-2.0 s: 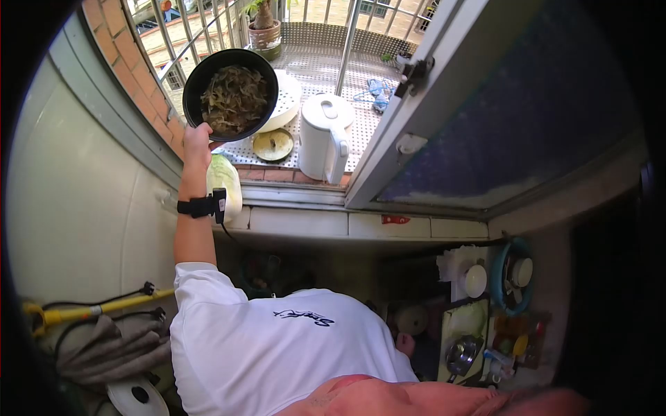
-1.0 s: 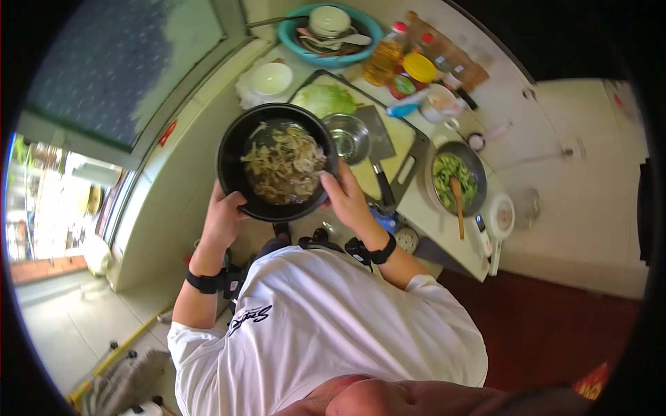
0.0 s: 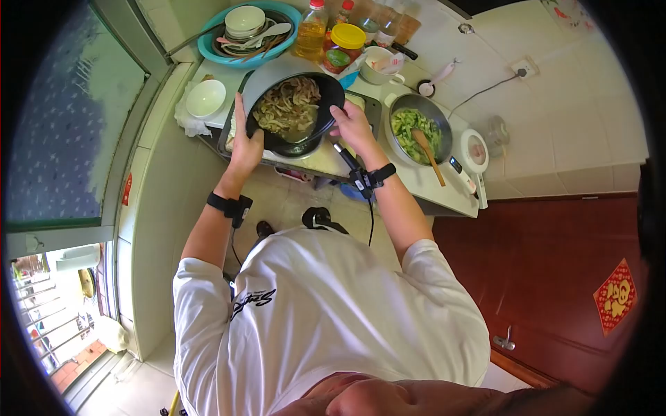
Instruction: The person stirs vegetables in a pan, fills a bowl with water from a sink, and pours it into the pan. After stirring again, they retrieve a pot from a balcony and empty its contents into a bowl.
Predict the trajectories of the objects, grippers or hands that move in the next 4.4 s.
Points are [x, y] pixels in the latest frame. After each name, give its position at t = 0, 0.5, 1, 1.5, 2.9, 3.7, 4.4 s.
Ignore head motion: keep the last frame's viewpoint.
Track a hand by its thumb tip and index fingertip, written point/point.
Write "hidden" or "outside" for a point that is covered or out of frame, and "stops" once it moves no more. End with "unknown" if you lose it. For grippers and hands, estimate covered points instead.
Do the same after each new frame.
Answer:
metal pot with black interior: [292, 106] [293, 100] [294, 104] [297, 108] [298, 110] [298, 115] [301, 94]
sliced mushrooms: [286, 108] [289, 115] [293, 137] stops
left hand: [257, 132]/[237, 94] [256, 131]/[239, 95] [256, 134]/[242, 99] [264, 132]/[248, 100] [266, 127]/[240, 99] [264, 129]/[235, 103] [257, 117]/[243, 85]
right hand: [333, 108]/[328, 106] [330, 109]/[324, 107] [329, 114]/[324, 112] [334, 115]/[334, 98] [344, 120]/[346, 101] [345, 124]/[347, 104] [344, 106]/[348, 107]

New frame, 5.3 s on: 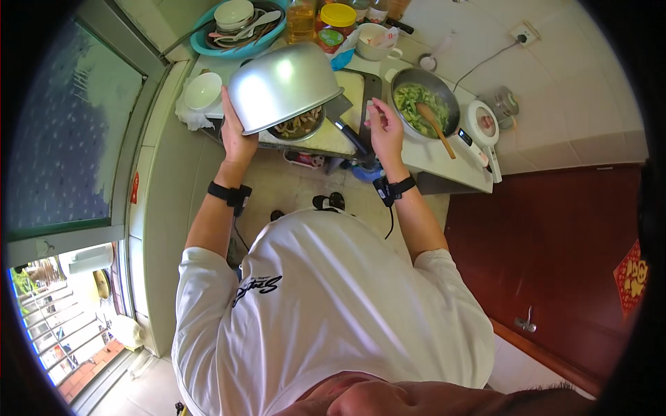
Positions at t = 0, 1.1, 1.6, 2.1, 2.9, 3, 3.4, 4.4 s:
metal pot with black interior: [283, 88] [277, 72] [292, 76] [289, 75] [259, 75] [246, 76] [225, 100] [328, 276]
left hand: [250, 116]/[222, 85] [242, 104]/[221, 79] [250, 109]/[233, 70] [248, 109]/[231, 72] [243, 112]/[220, 95] [241, 115]/[229, 104] [241, 147]/[239, 139] [347, 299]/[344, 291]
right hand: [371, 109]/[372, 102] [330, 111]/[327, 92] [312, 107]/[311, 89] [309, 123]/[297, 108] [324, 120]/[319, 120] [334, 121]/[332, 120] [376, 129]/[377, 129] [407, 231]/[415, 227]

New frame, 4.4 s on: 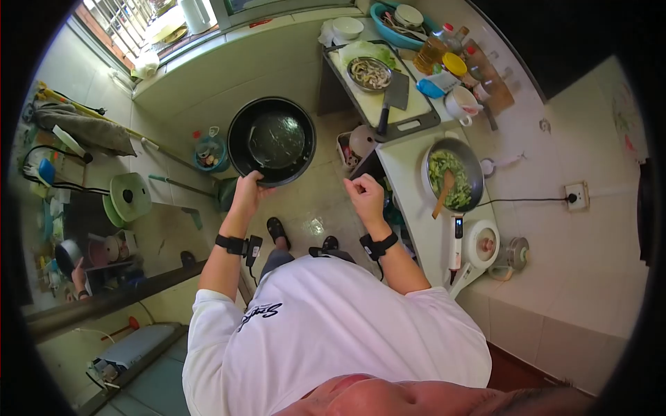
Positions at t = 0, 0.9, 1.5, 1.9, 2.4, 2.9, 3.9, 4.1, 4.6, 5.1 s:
metal pot with black interior: [272, 141] [324, 246] [399, 246] [409, 242] [376, 205] [352, 186] [350, 189] [350, 189] [347, 192] [355, 193]
wooden spatula: [444, 192] [444, 192] [444, 192] [444, 192] [447, 187] [475, 210] [462, 181] [482, 201] [469, 185] [464, 187]
left hand: [258, 172]/[263, 168] [301, 265]/[306, 268] [376, 254]/[373, 257] [388, 244]/[383, 247] [353, 212]/[352, 217] [327, 194]/[329, 199] [327, 203]/[331, 208] [327, 205]/[331, 209] [326, 208]/[328, 212] [332, 207]/[333, 212]
right hand: [346, 182]/[354, 189] [405, 293]/[407, 299] [456, 269]/[467, 267] [455, 253]/[465, 250] [436, 208]/[446, 205] [489, 214]/[492, 214] [475, 191]/[476, 191] [496, 205]/[499, 204] [480, 192]/[484, 192] [473, 196]/[476, 196]

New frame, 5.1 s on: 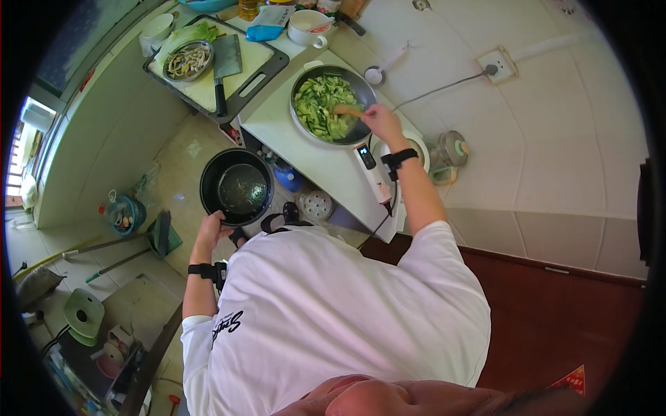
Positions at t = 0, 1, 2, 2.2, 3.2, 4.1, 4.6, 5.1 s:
metal pot with black interior: [236, 186] [231, 186] [228, 187] [228, 189] [218, 188] [195, 188] [211, 175] [201, 168]
wooden spatula: [352, 111] [359, 120] [357, 125] [355, 104] [349, 104] [341, 100] [362, 135] [354, 103]
left hand: [222, 214]/[227, 216] [218, 214]/[225, 216] [217, 216]/[224, 216] [216, 217]/[223, 218] [204, 216]/[211, 217] [179, 212]/[187, 213] [196, 201]/[203, 204] [182, 191]/[189, 195]
right hand: [363, 118]/[368, 115] [371, 123]/[377, 123] [367, 132]/[371, 131] [364, 107]/[367, 108] [359, 111]/[363, 112] [349, 105]/[353, 108] [372, 135]/[377, 136] [358, 108]/[361, 111]

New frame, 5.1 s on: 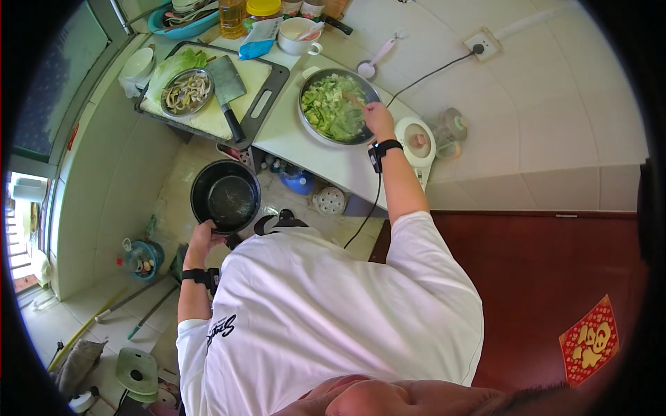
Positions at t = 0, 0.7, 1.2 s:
metal pot with black interior: [226, 197] [197, 204] [198, 204]
wooden spatula: [358, 102] [356, 98] [377, 128]
left hand: [213, 224]/[221, 225] [193, 234]/[202, 231] [194, 235]/[202, 232]
right hand: [366, 107]/[368, 109] [365, 104]/[369, 104] [386, 127]/[391, 126]

